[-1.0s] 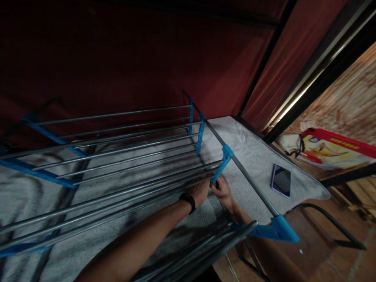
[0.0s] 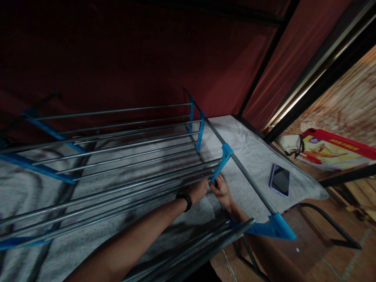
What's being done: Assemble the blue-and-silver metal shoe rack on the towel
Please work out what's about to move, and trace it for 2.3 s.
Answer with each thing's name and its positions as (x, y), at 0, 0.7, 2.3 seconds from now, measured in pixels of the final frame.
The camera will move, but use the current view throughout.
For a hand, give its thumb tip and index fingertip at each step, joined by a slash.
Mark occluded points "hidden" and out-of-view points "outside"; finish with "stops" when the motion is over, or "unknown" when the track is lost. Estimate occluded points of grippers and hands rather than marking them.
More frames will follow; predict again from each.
blue-and-silver metal shoe rack: (135, 177) (135, 179) (148, 185)
left hand: (209, 183)/(215, 178) (208, 183)/(214, 178) (49, 251)/(51, 239)

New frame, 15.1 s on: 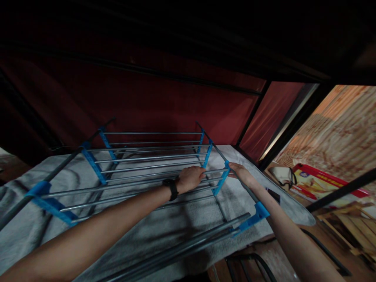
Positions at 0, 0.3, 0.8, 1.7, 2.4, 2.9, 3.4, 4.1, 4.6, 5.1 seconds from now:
blue-and-silver metal shoe rack: (154, 185) (154, 185) (154, 186) (157, 189) (162, 191) (158, 191) (156, 191) (154, 190) (152, 192) (154, 188)
right hand: (227, 165)/(226, 167) (226, 164)/(226, 168) (225, 165)/(226, 168) (221, 191)/(220, 192) (221, 201)/(220, 197) (220, 202)/(219, 199) (220, 201)/(219, 198) (227, 193)/(221, 193) (155, 207)/(142, 198) (132, 202)/(132, 203)

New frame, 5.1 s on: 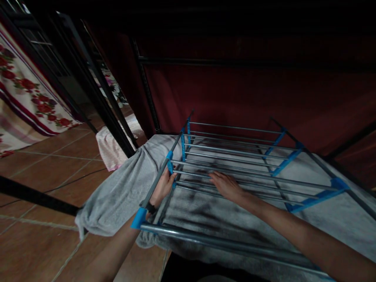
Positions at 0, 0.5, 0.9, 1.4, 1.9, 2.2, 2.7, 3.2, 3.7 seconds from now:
right hand: (212, 181)/(209, 181) (212, 181)/(210, 182) (211, 181)/(211, 182) (211, 179)/(209, 182) (210, 179)/(208, 180) (221, 194)/(208, 189) (209, 190)/(209, 189) (209, 189)/(209, 191) (209, 188)/(209, 192)

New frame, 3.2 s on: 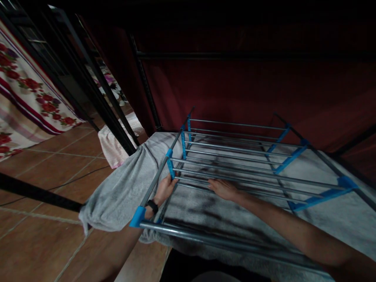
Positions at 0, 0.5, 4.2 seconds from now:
blue-and-silver metal shoe rack: (230, 175) (230, 175) (222, 170)
left hand: (177, 179)/(177, 176) (177, 179)/(177, 175) (277, 204)/(290, 203)
right hand: (209, 187)/(209, 189) (209, 185)/(209, 190) (285, 206)/(285, 197)

